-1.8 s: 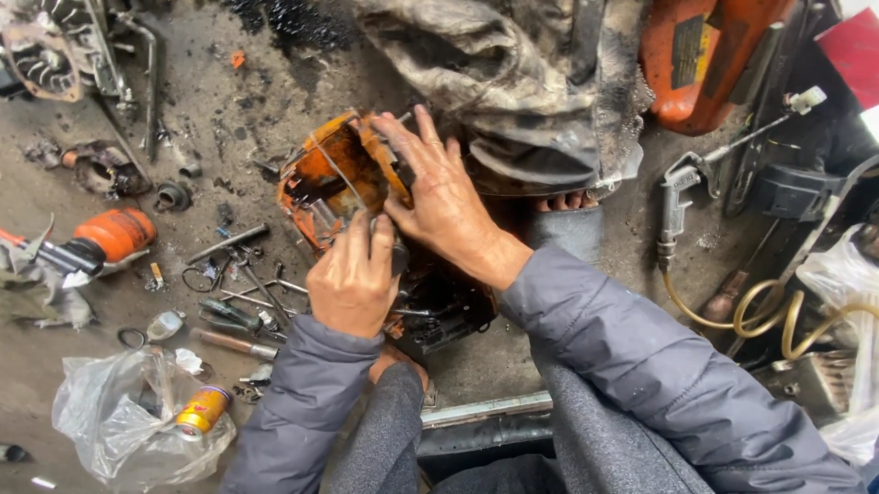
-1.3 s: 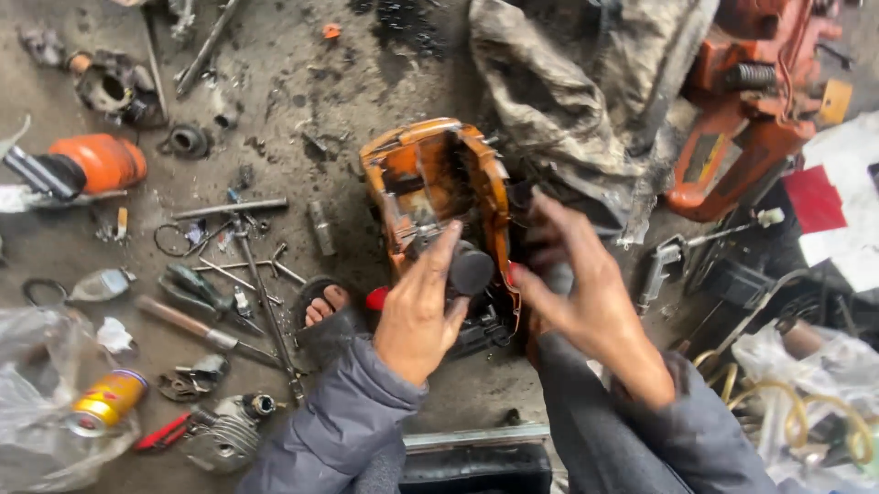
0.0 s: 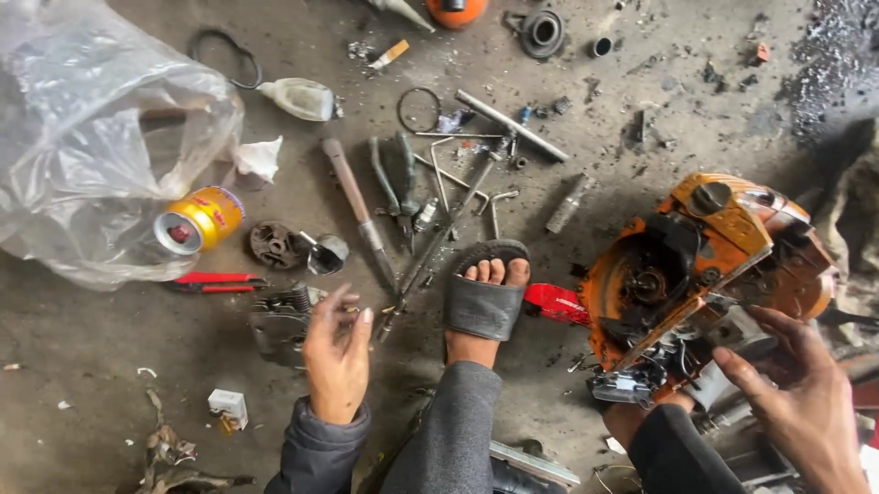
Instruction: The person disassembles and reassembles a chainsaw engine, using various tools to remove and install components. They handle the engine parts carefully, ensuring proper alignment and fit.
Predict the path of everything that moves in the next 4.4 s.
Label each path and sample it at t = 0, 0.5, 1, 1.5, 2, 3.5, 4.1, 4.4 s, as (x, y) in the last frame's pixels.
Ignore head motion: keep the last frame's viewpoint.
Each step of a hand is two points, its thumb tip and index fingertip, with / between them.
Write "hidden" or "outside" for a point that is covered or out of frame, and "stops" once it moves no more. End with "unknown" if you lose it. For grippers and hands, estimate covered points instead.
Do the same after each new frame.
orange chainsaw crankcase: (700, 281) (702, 292) (720, 288) (717, 276) (726, 275) (727, 269) stops
green-handled needle-nose pliers: (397, 189) (372, 201) (345, 214) (610, 321) (694, 310) (660, 325) (647, 349) (660, 349)
left hand: (367, 315)/(350, 286) (405, 195)/(428, 172) (339, 253)/(346, 194) (582, 333)/(577, 312) (687, 314)/(673, 282) (643, 342)/(617, 340) (654, 370)/(626, 381) (652, 360)/(634, 393)
right hand: (718, 358)/(755, 313) (722, 352)/(774, 311) (727, 360)/(768, 312) (725, 352)/(772, 304) (729, 344)/(778, 295) (712, 341)/(771, 305) (719, 343)/(780, 314) (715, 343)/(786, 324)

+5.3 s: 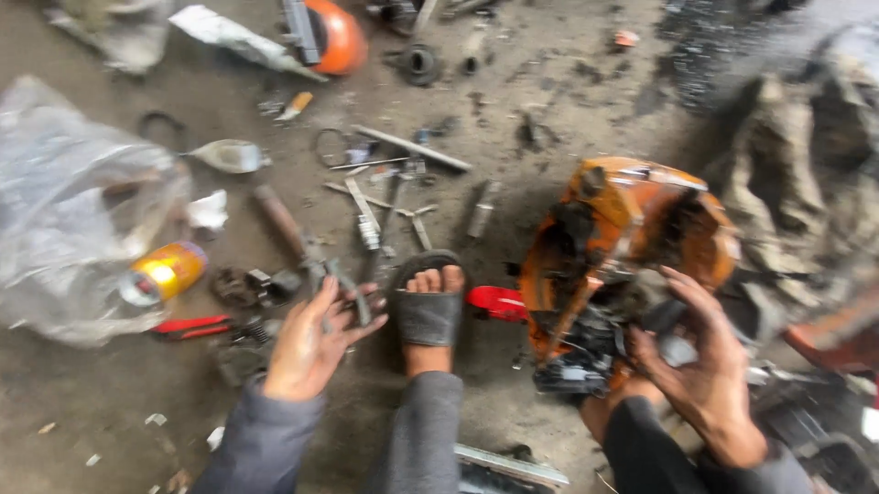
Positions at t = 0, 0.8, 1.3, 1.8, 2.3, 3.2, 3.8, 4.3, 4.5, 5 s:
orange chainsaw crankcase: (625, 261) (639, 256) (621, 248) (623, 245) (620, 244) (618, 261) (590, 244) (591, 240) (582, 250) (583, 251)
metal piston: (657, 305) (655, 320) (646, 311) (650, 313) (648, 314) (648, 306) (575, 293) hidden hidden hidden
green-handled needle-nose pliers: (334, 285) (543, 337) (554, 326) (549, 320) (556, 317) (399, 267) (334, 253) stops
short steel hex key: (420, 226) (420, 226) (420, 226) (420, 226) (420, 226) (420, 226) (420, 226) (420, 226) (420, 226) (362, 235)
left hand: (332, 281)/(349, 289) (532, 371)/(515, 345) (514, 357)/(519, 328) (518, 350)/(518, 324) (525, 342)/(529, 319) (407, 305)/(395, 287) (347, 284)/(323, 270) (391, 272)/(378, 262) (428, 246)/(408, 248) (382, 233)/(383, 227)
right hand: (637, 335)/(669, 283) (640, 355)/(670, 298) (628, 346)/(674, 300) (627, 345)/(678, 303) (624, 343)/(677, 308) (612, 329)/(662, 288) (567, 318)/(578, 259) (543, 317)/(535, 310) (532, 328)/(522, 314) (523, 359)/(530, 336)

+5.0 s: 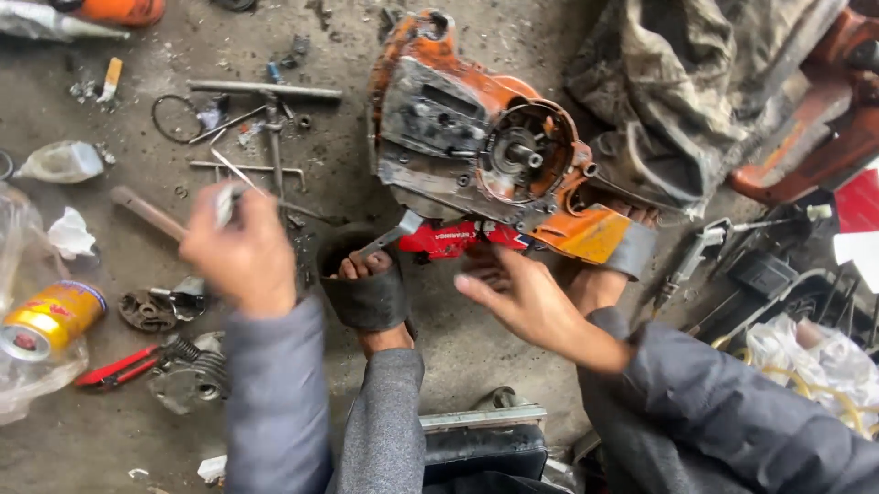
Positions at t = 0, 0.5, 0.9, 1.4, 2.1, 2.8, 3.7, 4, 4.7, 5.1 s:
orange chainsaw crankcase: (488, 151) (480, 151) (481, 155) (478, 160) (460, 156) (431, 158) (476, 149) stops
T-handle socket wrench: (276, 165) (276, 165) (276, 165) (276, 165) (276, 165) (276, 165) (276, 165) (276, 165) (264, 156) (324, 352)
thin silver hex key: (233, 167) (233, 167) (233, 167) (220, 171) (476, 260) (476, 280) (486, 268) (493, 273) (508, 284) (513, 288)
short steel hex key: (224, 206) (430, 314) (263, 333) hidden hidden hidden hidden (326, 293) stops
left hand: (254, 199)/(252, 192) (411, 373)/(407, 341) (293, 311)/(264, 295) (235, 182)/(225, 188) (477, 256)/(474, 250) (483, 244)/(488, 239) (427, 282)/(449, 246) (267, 248)/(215, 227) (271, 173)/(263, 171) (315, 385)/(308, 357)
right hand: (457, 289)/(464, 264) (447, 230)/(427, 237) (461, 237)/(446, 227) (449, 239)/(447, 236) (458, 225)/(454, 246) (445, 282)/(450, 258) (525, 283)/(502, 254) (542, 270)/(516, 249) (528, 266)/(487, 247) (520, 272)/(493, 250)

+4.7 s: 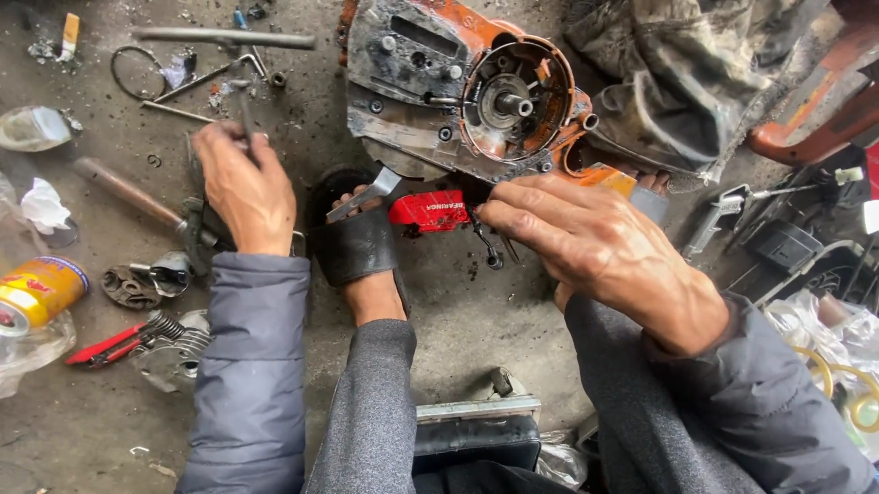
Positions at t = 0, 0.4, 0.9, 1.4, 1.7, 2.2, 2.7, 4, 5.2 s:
T-handle socket wrench: (244, 117) (311, 327) (391, 372) (396, 393) (395, 376) (392, 383) (396, 395) (456, 372) (453, 401)
thin silver hex key: (508, 247) (499, 250) (506, 249) (497, 249) (497, 249) (497, 247) (492, 250) (486, 235) (486, 246)
left hand: (253, 136)/(244, 134) (301, 362)/(295, 332) (382, 361)/(384, 337) (375, 391)/(372, 356) (376, 397)/(374, 368) (378, 396)/(374, 367) (384, 414)/(372, 368) (410, 380)/(416, 355) (405, 391)/(420, 358)
right hand: (532, 227)/(484, 206) (523, 235)/(491, 211) (538, 239)/(499, 215) (543, 239)/(502, 214) (541, 238)/(503, 213) (548, 234)/(508, 212) (549, 233)/(510, 211) (546, 230)/(512, 210) (547, 225)/(510, 210)

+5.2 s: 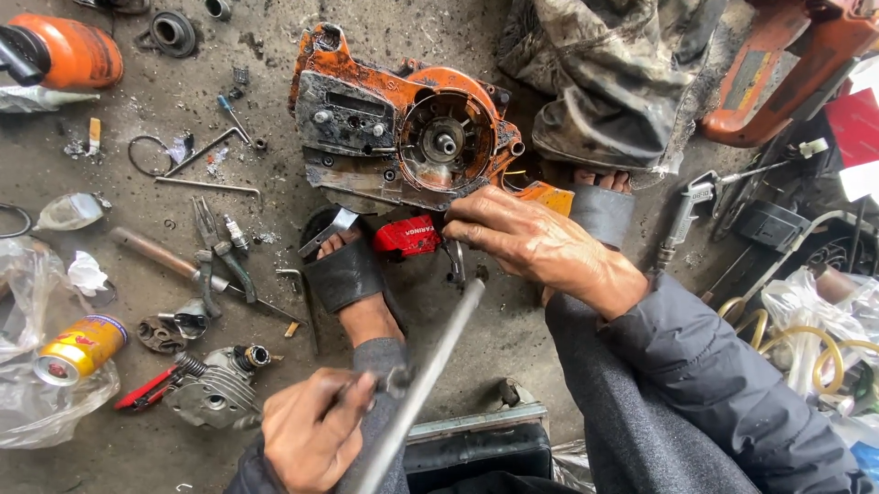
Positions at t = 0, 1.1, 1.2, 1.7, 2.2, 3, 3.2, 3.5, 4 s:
orange chainsaw crankcase: (412, 140) (412, 140) (412, 140) (394, 136) (409, 59) (461, 17) (469, 33) stops
metal piston: hidden hidden hidden hidden (405, 108) (521, 70) (522, 72) (553, 89) (624, 105)
T-handle socket wrench: (364, 391) (249, 307) (246, 298) (239, 269) stops
thin silver hex key: (457, 261) (477, 325) (471, 305) stops
left hand: (364, 397)/(368, 364) (265, 331)/(272, 340) (260, 320)/(261, 335) (447, 229)/(436, 218) (409, 101)/(417, 65) (490, 49)/(492, 44) (484, 106)/(477, 84) (475, 118)/(468, 91) (492, 130)/(493, 89)
right hand: (482, 235)/(448, 227) (475, 314)/(462, 306) (469, 312)/(461, 295) (456, 220)/(472, 92) (487, 101)/(506, 42) (513, 116)/(514, 26) (516, 112)/(532, 26) (538, 126)/(576, 57) (608, 140)/(647, 81)

